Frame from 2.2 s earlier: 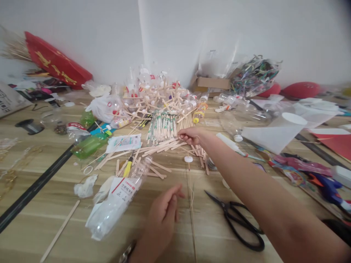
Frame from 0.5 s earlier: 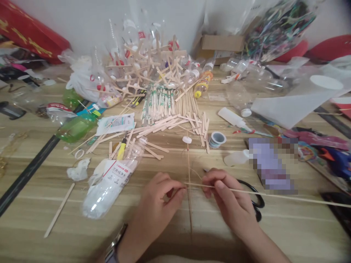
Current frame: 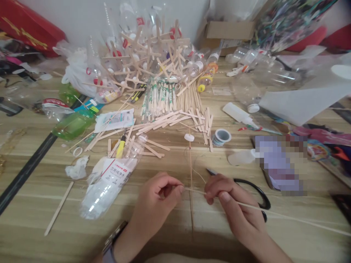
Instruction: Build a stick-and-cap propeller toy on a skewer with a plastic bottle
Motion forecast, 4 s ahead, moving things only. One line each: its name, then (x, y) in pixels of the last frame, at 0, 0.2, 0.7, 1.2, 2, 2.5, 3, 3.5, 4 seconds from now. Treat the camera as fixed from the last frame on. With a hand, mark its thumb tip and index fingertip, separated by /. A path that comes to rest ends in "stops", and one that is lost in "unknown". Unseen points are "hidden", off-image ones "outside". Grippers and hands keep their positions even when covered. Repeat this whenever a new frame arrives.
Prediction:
long bamboo skewer: (263, 210) (263, 211) (265, 214) (265, 215) (266, 217) (266, 217) (269, 201) (275, 193) (274, 243)
left hand: (180, 186)/(183, 192) (180, 187)/(183, 193) (181, 187)/(183, 194) (181, 188)/(182, 195) (181, 190)/(181, 196) (181, 190)/(181, 197) (186, 197)/(185, 204) (193, 211)/(189, 218) (192, 200)/(194, 195)
right hand: (221, 192)/(208, 201) (220, 192)/(208, 201) (222, 194)/(210, 204) (220, 195)/(209, 205) (220, 196)/(208, 206) (219, 196)/(210, 207) (223, 190)/(215, 206) (225, 195)/(218, 210) (220, 215)/(198, 209)

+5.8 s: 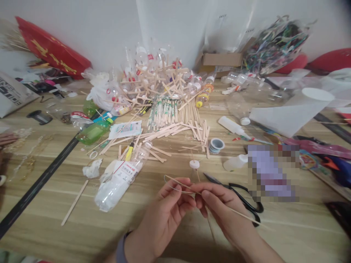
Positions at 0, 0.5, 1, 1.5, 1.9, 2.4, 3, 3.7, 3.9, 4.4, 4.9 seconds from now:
long bamboo skewer: (227, 207) (230, 216) (235, 212) (238, 208) (241, 208) (247, 200) (244, 203) (257, 204) (253, 205) (256, 209) (249, 210)
clear plastic bottle with red and white label: (124, 175) (124, 175) (124, 175) (124, 175) (128, 174) (132, 181) (143, 208) (153, 208) (154, 206) (160, 207) (165, 219)
thin tan string: (180, 191) (182, 190) (187, 191) (188, 187) (189, 185) hidden hidden hidden hidden hidden hidden
left hand: (185, 186)/(188, 183) (190, 188)/(190, 194) (188, 187)/(189, 196) (189, 190)/(190, 185) (139, 172)/(132, 160) (135, 186)/(134, 163) (144, 219)/(148, 190) (134, 216)/(147, 201) (135, 213)/(147, 201) (144, 215)/(158, 200) (167, 227)/(165, 203)
right hand: (199, 191)/(190, 191) (199, 193)/(192, 191) (200, 191)/(197, 196) (204, 190)/(199, 194) (208, 190)/(201, 192) (235, 178)/(214, 178) (228, 186)/(211, 187) (245, 190)/(237, 202) (242, 190)/(238, 207) (232, 191)/(222, 204) (219, 195)/(218, 201)

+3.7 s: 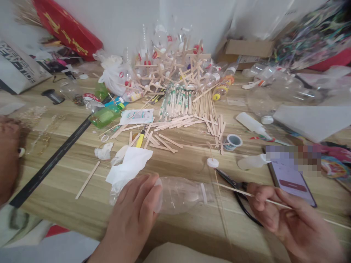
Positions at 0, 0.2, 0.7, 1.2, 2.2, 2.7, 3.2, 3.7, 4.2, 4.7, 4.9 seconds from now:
long bamboo skewer: (284, 206) (279, 206) (287, 211) (275, 212) (266, 210) (266, 219) (267, 222) (266, 220) (266, 220) stops
clear plastic bottle with red and white label: (163, 195) (164, 193) (171, 195) (177, 205) (178, 205) (180, 223) (177, 229) (176, 228) (175, 229) (181, 222) (180, 222)
left hand: (146, 200)/(162, 188) (147, 198)/(160, 188) (156, 200)/(171, 188) (180, 215)/(178, 192) (180, 219)/(181, 199) (183, 238)/(182, 207) (176, 203)/(180, 213) (177, 200)/(170, 212) (173, 198)/(170, 206) (190, 229)/(182, 201) (190, 228)/(183, 202)
right hand: (270, 190)/(258, 201) (266, 190)/(259, 206) (257, 189)/(242, 201) (239, 191)/(236, 197) (226, 191)/(228, 196) (232, 204)/(234, 210) (235, 207)/(233, 213) (232, 205)/(229, 212) (232, 208)/(229, 213) (236, 207)/(234, 213) (238, 209)/(235, 213)

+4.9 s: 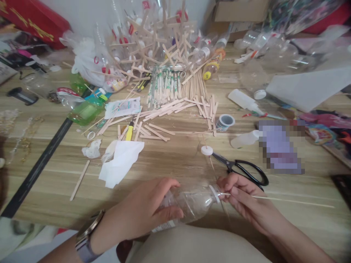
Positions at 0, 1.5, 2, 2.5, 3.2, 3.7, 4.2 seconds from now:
long bamboo skewer: (258, 197) (259, 202) (287, 195) (302, 205) (292, 213) (248, 189) (224, 177)
clear plastic bottle with red and white label: (173, 210) (172, 219) (162, 206) stops
thin tan string: hidden hidden hidden (166, 180) (164, 175) (167, 173) (161, 173)
left hand: (185, 213)/(178, 189) (164, 196)/(165, 211) (163, 190)/(167, 194) (161, 171)/(159, 178) (143, 166)/(140, 173) (142, 159)/(143, 166) (142, 158)/(143, 157)
right hand: (231, 188)/(228, 192) (235, 190)/(230, 204) (274, 174)/(236, 196) (286, 182)/(242, 184) (235, 176)/(228, 173) unknown

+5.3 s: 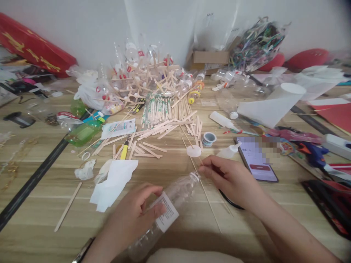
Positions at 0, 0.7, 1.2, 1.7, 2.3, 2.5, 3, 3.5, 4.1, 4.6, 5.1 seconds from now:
stick propeller on skewer with white cap: (197, 158) (193, 153) (206, 146) (219, 132) (235, 120) (242, 114) (270, 89) (279, 90) (239, 113) (187, 155) (182, 179)
clear plastic bottle with red and white label: (163, 213) (164, 209) (162, 214) (160, 226) (159, 228) (157, 228) (156, 230) (152, 230) (152, 227) (152, 217) (148, 226)
thin tan string: hidden hidden hidden hidden (204, 163) (207, 158) (215, 155) (217, 154) hidden hidden hidden
left hand: (163, 200)/(162, 192) (172, 221)/(169, 178) (164, 228)/(170, 187) (162, 254)/(172, 199) (156, 251)/(174, 205) (155, 247)/(172, 209) (150, 253)/(171, 209) (147, 252)/(167, 207) (151, 247)/(167, 207) (149, 237)/(167, 196) (148, 241)/(170, 192)
right hand: (200, 166)/(205, 176) (200, 160)/(199, 166) (204, 154)/(202, 158) (210, 145)/(212, 149) (222, 135)/(222, 140) (228, 130)/(229, 135) (244, 117)/(243, 120) (254, 112)/(250, 117) (225, 127)/(226, 136) (192, 165)/(185, 171) (204, 167)/(179, 152)

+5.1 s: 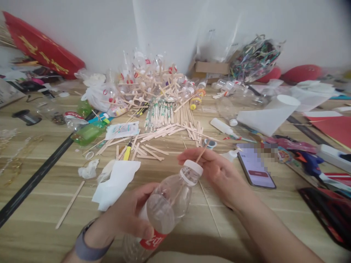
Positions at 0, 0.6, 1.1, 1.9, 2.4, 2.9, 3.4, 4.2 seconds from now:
stick propeller on skewer with white cap: (189, 175) (203, 168) (210, 167) (210, 167) (211, 166) (209, 163) (209, 166) (201, 167)
clear plastic bottle with red and white label: (158, 216) (168, 214) (175, 208) (173, 207) (172, 206) (173, 204) (173, 207) (168, 205)
thin tan string: hidden hidden hidden hidden hidden (172, 177) (167, 181) (162, 186)
left hand: (153, 235)/(172, 192) (160, 194)/(158, 200) (125, 183)/(124, 185) (160, 178)/(161, 184) (169, 179)/(172, 182) (124, 191)/(125, 198) (174, 181)/(184, 172) (148, 185)/(151, 192)
right hand: (207, 167)/(184, 154) (203, 174)/(195, 156) (212, 173)/(202, 154) (219, 177)/(204, 155) (221, 177)/(205, 156) (216, 174)/(202, 154) (216, 177)/(202, 156) (206, 175)/(194, 159)

